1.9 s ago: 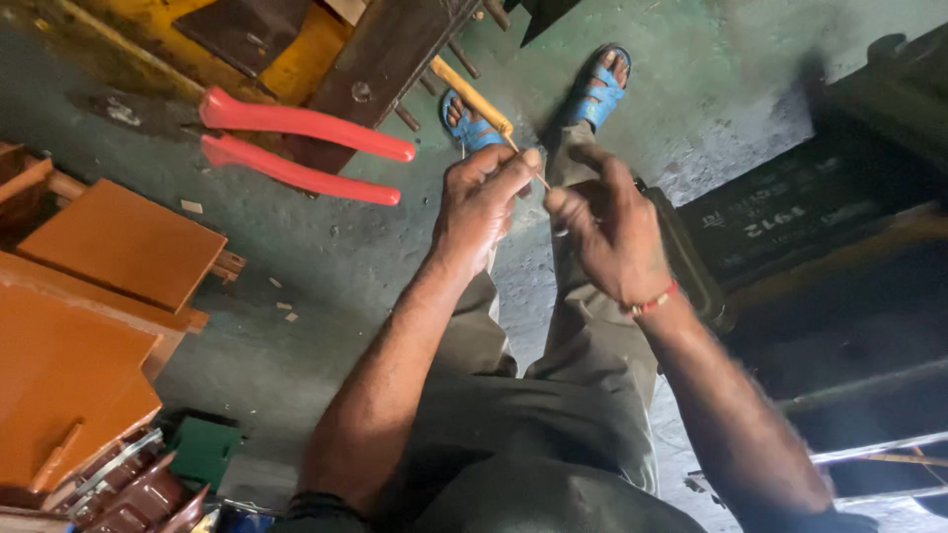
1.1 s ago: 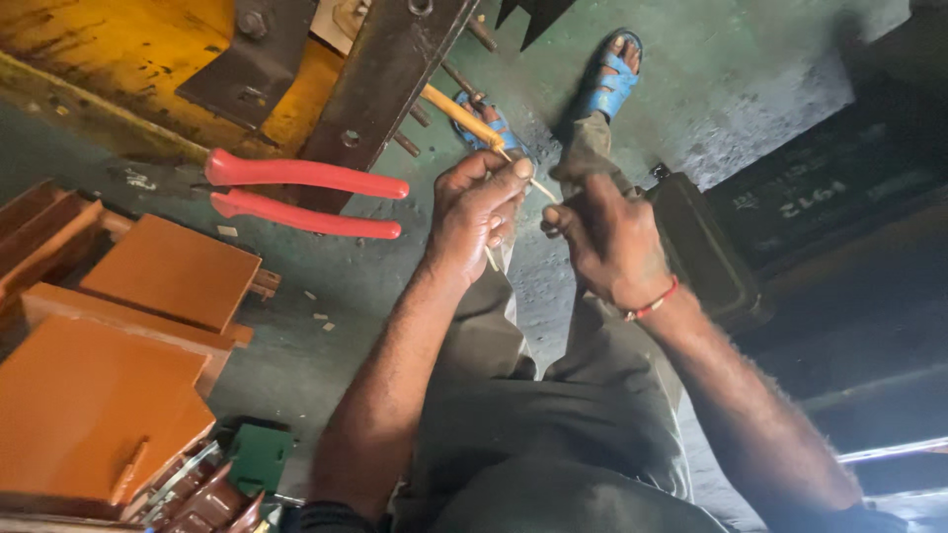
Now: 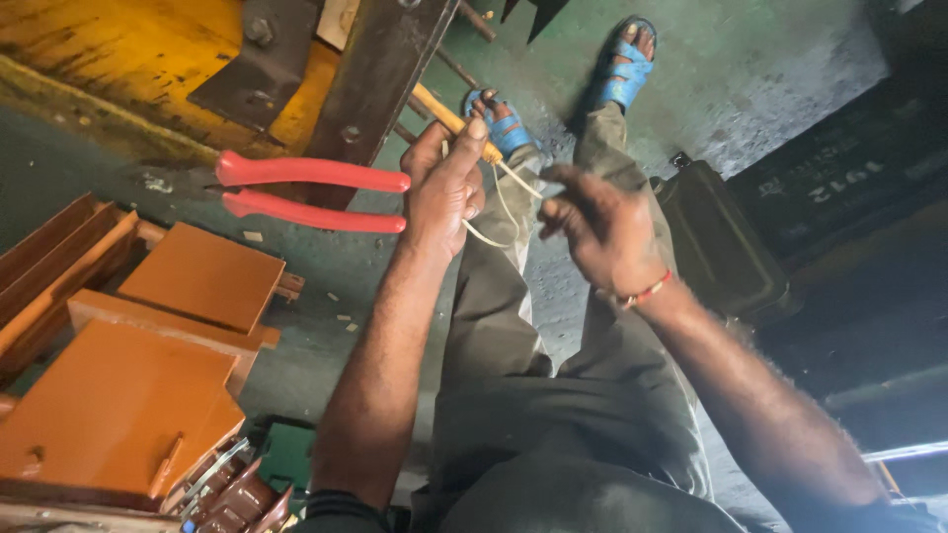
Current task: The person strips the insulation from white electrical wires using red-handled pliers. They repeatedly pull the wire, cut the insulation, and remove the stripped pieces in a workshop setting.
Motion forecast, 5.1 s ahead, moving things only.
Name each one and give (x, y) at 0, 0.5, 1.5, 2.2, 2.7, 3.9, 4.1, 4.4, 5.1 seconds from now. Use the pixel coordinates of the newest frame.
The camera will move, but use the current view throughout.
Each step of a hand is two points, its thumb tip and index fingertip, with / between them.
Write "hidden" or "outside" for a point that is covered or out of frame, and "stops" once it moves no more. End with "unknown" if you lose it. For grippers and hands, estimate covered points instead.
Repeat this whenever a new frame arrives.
short white wire sleeve: (530, 190) (533, 191) (538, 201) (550, 272) (540, 244) (523, 197) (534, 212) (535, 206) (520, 210)
long white wire sleeve: (492, 243) (488, 243) (490, 245) (479, 247) (479, 248) (477, 247) (476, 248) (477, 247) (500, 417)
left hand: (477, 121)/(481, 137) (475, 122)/(481, 136) (480, 119)/(488, 126) (470, 122)/(471, 138) (470, 119)/(476, 124) (476, 125)/(480, 130) (476, 123)/(485, 128) (477, 125)/(488, 121) (472, 354)/(527, 359)
right hand: (546, 206)/(547, 177) (547, 209)/(546, 196) (529, 214)/(553, 192) (496, 180)/(503, 200) (518, 200)/(517, 203) (527, 208)/(528, 194) (532, 202)/(532, 202) (553, 203)/(540, 202) (614, 394)/(588, 309)

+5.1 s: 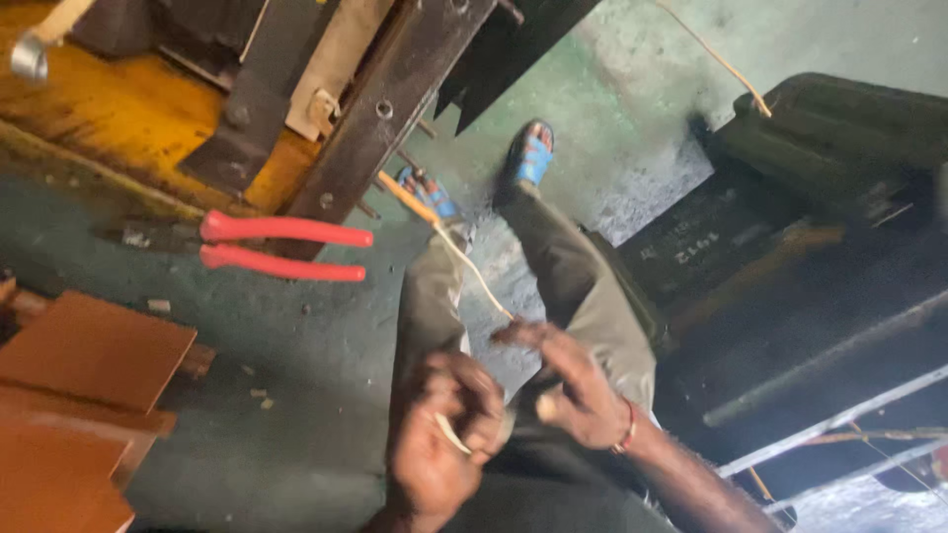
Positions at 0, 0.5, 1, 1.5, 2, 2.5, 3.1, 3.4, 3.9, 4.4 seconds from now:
red-handled pliers: (240, 243) (240, 243) (240, 243) (240, 243) (240, 243) (240, 243) (239, 224) (246, 234) (378, 470) (418, 476)
long white wire sleeve: (452, 435) (659, 164) (640, 108) (650, 111) (621, 165) (580, 353) (72, 432) outside (153, 387) (410, 406)
left hand: (425, 381)/(471, 382) (548, 74)/(574, 77) (572, 42)/(533, 19) (570, 42)/(551, 25) (602, 91)/(555, 74) (564, 367)/(559, 367) outside outside (132, 492)/(156, 426) (356, 490)/(258, 382)
right hand: (543, 412)/(517, 343) (744, 246)/(743, 235) (707, 179)/(705, 169) (735, 189)/(721, 183) (724, 224)/(711, 225) (594, 356)/(585, 344) (313, 266)/(238, 225) (278, 241)/(266, 231) (420, 494)/(400, 445) (449, 512)/(432, 457)

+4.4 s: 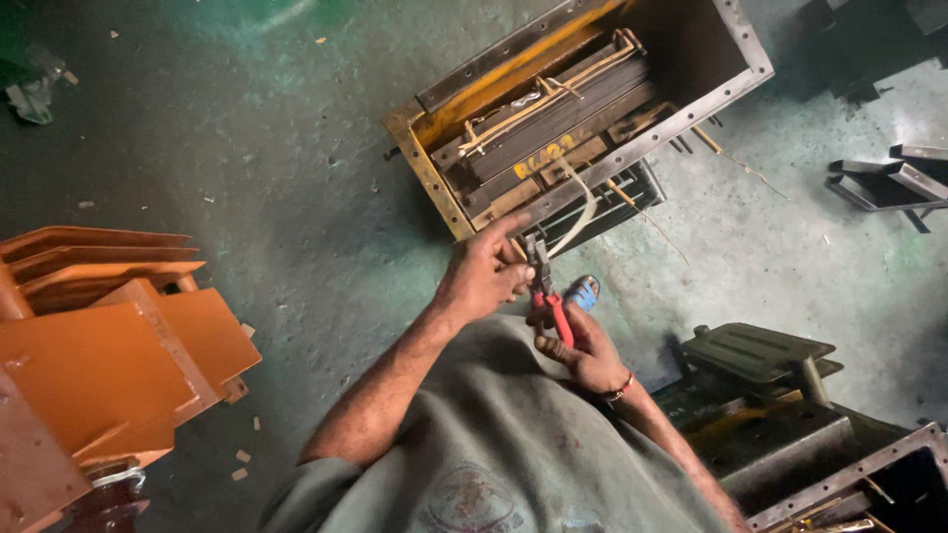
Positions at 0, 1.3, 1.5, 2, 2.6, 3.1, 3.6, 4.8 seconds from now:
red-handled pliers: (545, 292) (487, 343) (475, 342) (503, 357) (520, 374) (532, 307) (488, 243) (476, 240)
long white wire sleeve: (575, 230) (470, 308) (454, 311) (504, 277) (562, 291) (509, 238) (250, 265) (787, 292)
left hand: (530, 276)/(528, 219) (458, 340)/(474, 310) (436, 351)/(453, 305) (453, 359)/(480, 319) (482, 375)/(513, 340) (467, 320)/(484, 280) (283, 299)/(266, 293) (709, 358)/(724, 348)
right hand: (536, 345)/(534, 320) (495, 368)/(491, 361) (492, 369)/(473, 339) (516, 367)/(517, 321) (525, 385)/(512, 352) (519, 289)/(520, 256) (489, 267)/(492, 233) (705, 248)/(677, 255)

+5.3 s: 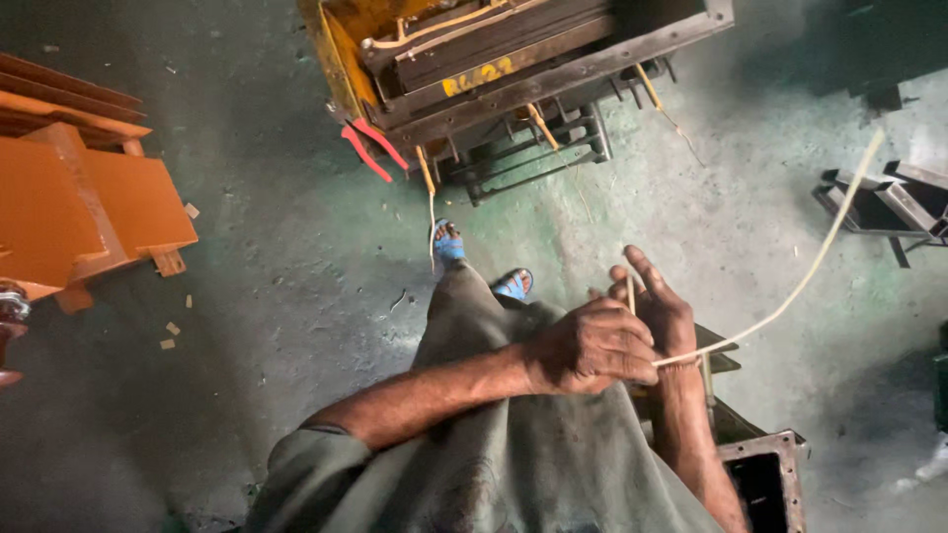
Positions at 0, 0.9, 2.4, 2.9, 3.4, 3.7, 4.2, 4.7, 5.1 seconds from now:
long white wire sleeve: (763, 323) (537, 213) (500, 239) (521, 227) (530, 216) (523, 220) stops
short white wire sleeve: (631, 293) (624, 306) (574, 278) (584, 271) (590, 259) (605, 269) (569, 276) (578, 262) (577, 264)
left hand: (619, 375)/(649, 375) (559, 209)/(547, 201) (571, 237)/(572, 248) (572, 234)/(575, 246) (579, 233)/(575, 238) (571, 240)/(564, 234) (567, 238)/(565, 235) (568, 237)/(564, 241) (566, 242)/(564, 243)
right hand: (657, 279)/(633, 259) (631, 264)/(626, 262) (587, 253)/(569, 258) (573, 255)/(570, 258) (577, 249)/(583, 245) (585, 257)/(586, 254) (572, 254)/(562, 258) (568, 246)/(577, 237) (568, 256)/(579, 237)

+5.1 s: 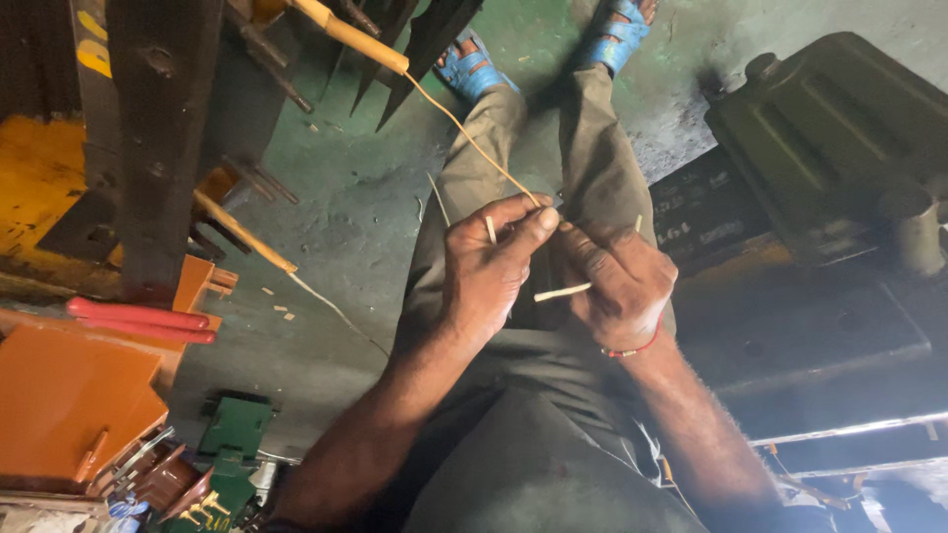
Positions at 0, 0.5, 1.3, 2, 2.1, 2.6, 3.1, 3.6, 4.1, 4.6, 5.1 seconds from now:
long white wire sleeve: (449, 224) (460, 232) (458, 235) (455, 235) (456, 235) (457, 236) (457, 236) (451, 238) (472, 180) (474, 183) (491, 240)
short white wire sleeve: (584, 287) (651, 252) (608, 289) (602, 289) (603, 290) (603, 292) (603, 286) (603, 250) (599, 234) (584, 233) (586, 286)
left hand: (551, 220)/(552, 205) (556, 217)/(558, 199) (552, 218)/(557, 199) (552, 220)/(558, 203) (553, 221)/(557, 204) (549, 220)/(556, 203) (554, 221)/(558, 200) (555, 216)/(561, 197) (531, 168)/(533, 159) (529, 169)/(533, 162) (528, 175)/(534, 170)
right hand: (566, 254)/(568, 228) (636, 263)/(636, 223) (583, 256)/(579, 243) (581, 259)/(573, 246) (582, 259)/(574, 246) (581, 260)/(571, 251) (585, 256)/(576, 252) (571, 231)/(580, 227) (576, 239)/(581, 233) (572, 232)/(565, 222) (548, 215)/(561, 214)

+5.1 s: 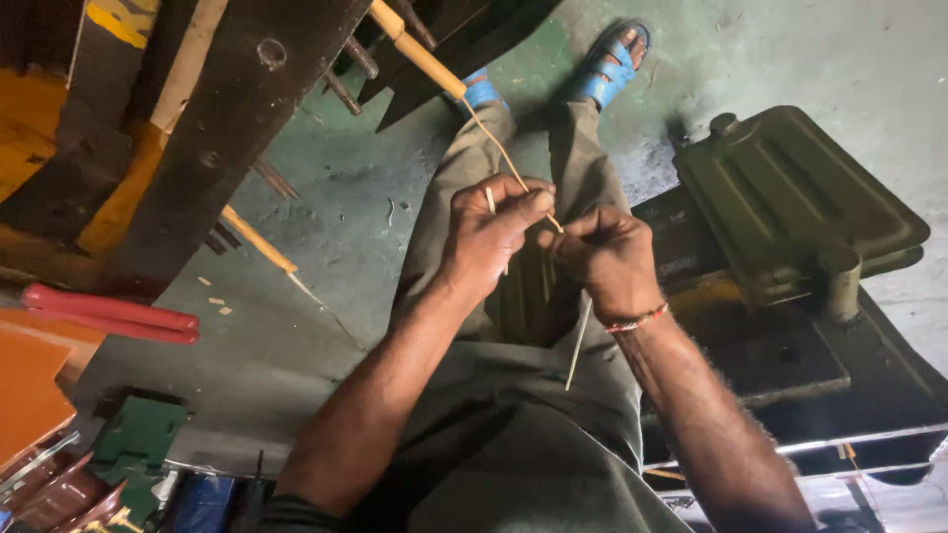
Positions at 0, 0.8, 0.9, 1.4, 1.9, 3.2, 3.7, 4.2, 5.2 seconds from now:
long white wire sleeve: (501, 259) (499, 260) (494, 247) (481, 240) (477, 240) (489, 187) stops
short white wire sleeve: (585, 311) (574, 258) (578, 272) (536, 209) (544, 272) (546, 221) (539, 232) (527, 203) (518, 186)
left hand: (545, 201)/(548, 197) (546, 187)/(550, 178) (516, 156)/(524, 154) (494, 141)/(497, 149) (492, 144)/(492, 156) (408, 44)/(439, 66) (402, 49)/(426, 64) (404, 46)/(426, 59) (413, 39)/(438, 51)
right hand: (554, 240)/(567, 241) (551, 225)/(557, 224) (539, 233)/(556, 229) (516, 221)/(537, 225) (549, 256)/(541, 254) (555, 262)/(568, 276) (559, 277)/(555, 285) (555, 241)/(546, 242) (542, 245)/(552, 245)

